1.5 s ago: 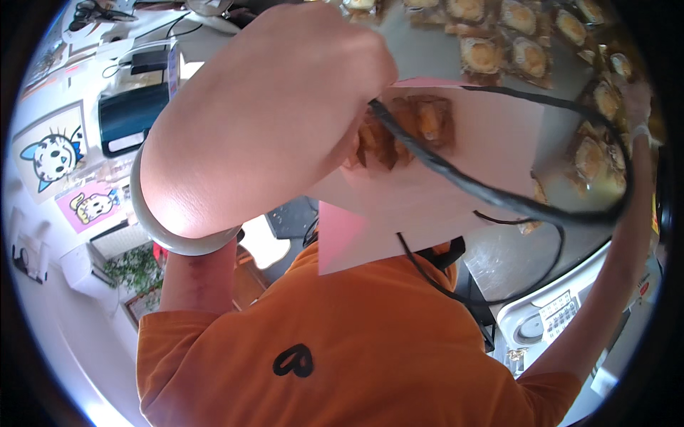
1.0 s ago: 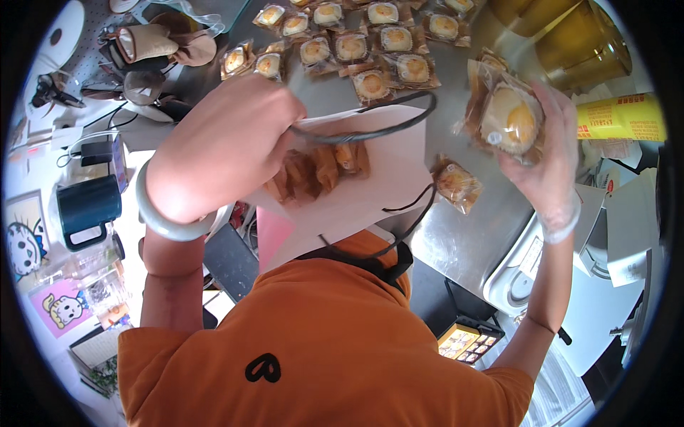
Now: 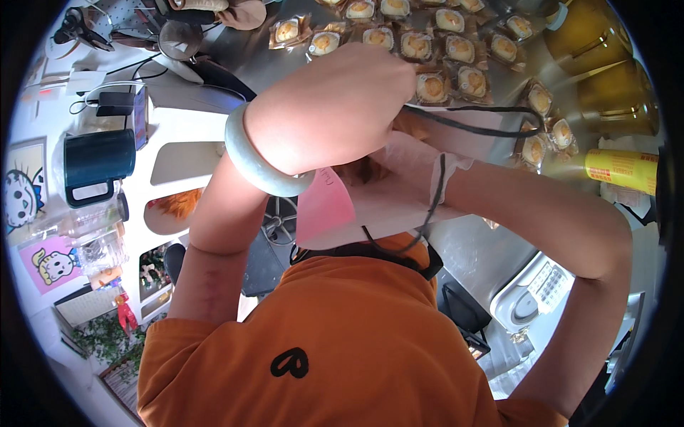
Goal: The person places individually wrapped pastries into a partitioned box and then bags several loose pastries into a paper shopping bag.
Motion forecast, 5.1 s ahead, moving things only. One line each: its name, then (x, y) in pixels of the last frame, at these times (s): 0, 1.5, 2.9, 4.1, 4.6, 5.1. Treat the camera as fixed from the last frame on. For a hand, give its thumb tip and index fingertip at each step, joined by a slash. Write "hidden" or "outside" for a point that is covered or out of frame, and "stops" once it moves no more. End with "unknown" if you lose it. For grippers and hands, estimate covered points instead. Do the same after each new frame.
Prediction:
pink paper shopping bag: (385, 192) (413, 175) (381, 159) (372, 132) (364, 122) (347, 126)
wrapped pastry: (532, 149) (532, 149) (502, 157) hidden hidden hidden
wrapped pastry: (491, 222) (491, 222) (491, 222) (491, 222) (512, 175) (479, 163)
left hand: (381, 104)/(385, 96) (359, 131)/(367, 130) (361, 89)/(362, 93) (337, 65)/(331, 54) (370, 270)/(379, 181) (365, 297)/(385, 225)
right hand: (346, 175)/(341, 169) (603, 134)/(601, 118) (533, 192)/(516, 124) (514, 144)/(511, 107) (507, 202)/(521, 162) (425, 177)/(427, 158)

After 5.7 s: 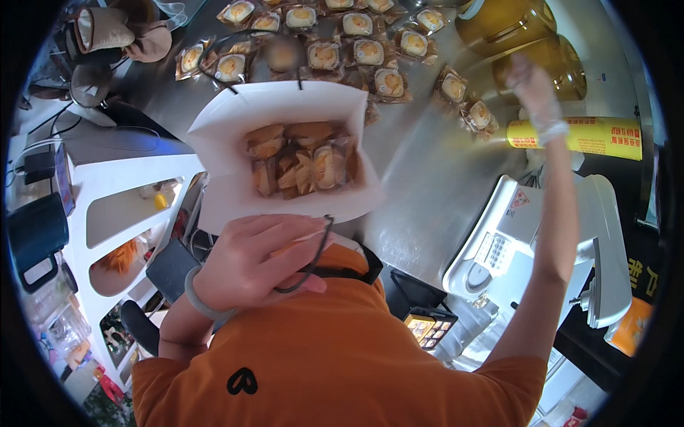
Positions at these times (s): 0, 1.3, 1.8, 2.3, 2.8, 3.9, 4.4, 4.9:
pink paper shopping bag: (291, 158) (266, 165) (273, 154) (290, 151) (265, 161) (254, 140) (289, 176) (284, 184)
wrapped pastry: (479, 115) (299, 175) (284, 164) (302, 156) (274, 167) hidden hidden hidden
wrapped pastry: (453, 88) (453, 88) (453, 88) (453, 85) (367, 153) (296, 158) hidden hidden
wrapped pastry: (414, 44) (414, 44) (414, 44) (414, 44) (414, 44) (414, 44) (414, 44) (437, 57)
left hand: (324, 292)/(321, 235) (328, 311)/(323, 258) (323, 305)/(313, 243) (324, 293)/(311, 236) (326, 302)/(319, 252) (258, 264)/(254, 226) (256, 204)/(269, 187) (252, 212)/(252, 208)
right hand: (500, 76)/(504, 58) (318, 182)/(321, 165) (462, 35)/(466, 29) (441, 90)/(477, 90) (379, 192)/(354, 67) (249, 172)/(251, 195) (430, 59)/(434, 29) (440, 79)/(446, 50)

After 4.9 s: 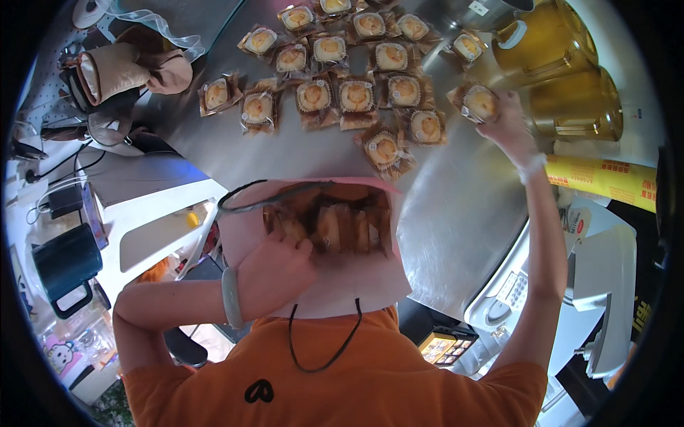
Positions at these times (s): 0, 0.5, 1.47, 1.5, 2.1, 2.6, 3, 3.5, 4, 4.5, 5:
pink paper shopping bag: (321, 246) (311, 227) (334, 239) (333, 239) (298, 259) (304, 275) (331, 301) (498, 276) (522, 239) (486, 245) (486, 245)
wrapped pastry: (480, 102) (321, 274) hidden hidden hidden hidden hidden hidden hidden hidden hidden
wrapped pastry: (216, 95) (216, 95) (216, 95) (216, 95) (216, 95) (216, 95) (216, 95) (216, 95) (216, 95) (216, 95) (235, 78)
left hand: (290, 272)/(289, 268) (260, 261)/(264, 259) (249, 262)/(251, 262) (250, 262)/(252, 261) (286, 280)/(291, 265) (318, 324)/(321, 311) (193, 263)/(198, 232) (251, 246)/(261, 228) (276, 236)/(279, 222) (219, 117)/(204, 83) (237, 97)/(232, 69)
right hand: (481, 125)/(489, 91) (388, 287)/(347, 218) (301, 255)/(291, 241) (306, 262)/(293, 247) (327, 301)/(301, 283) (358, 314)/(331, 301) (403, 362)/(405, 368) (584, 299)/(585, 292) (600, 259)/(606, 251) (482, 224)/(513, 195) (409, 219)/(428, 178)

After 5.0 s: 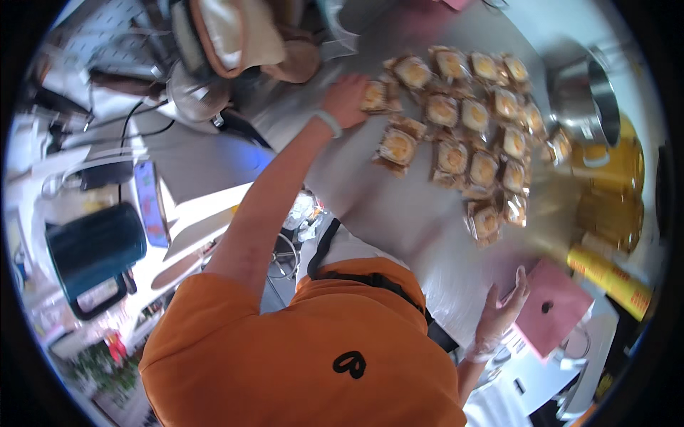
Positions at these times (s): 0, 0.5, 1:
wrapped pastry: (374, 96) (352, 116) (352, 116)
smartphone: (151, 203) (151, 203) (152, 183)
left hand: (365, 114)/(370, 82) (193, 201)/(140, 193) (174, 213)/(135, 196)
right hand: (497, 291)/(523, 269) (468, 250)/(484, 225) (451, 263)/(467, 236)

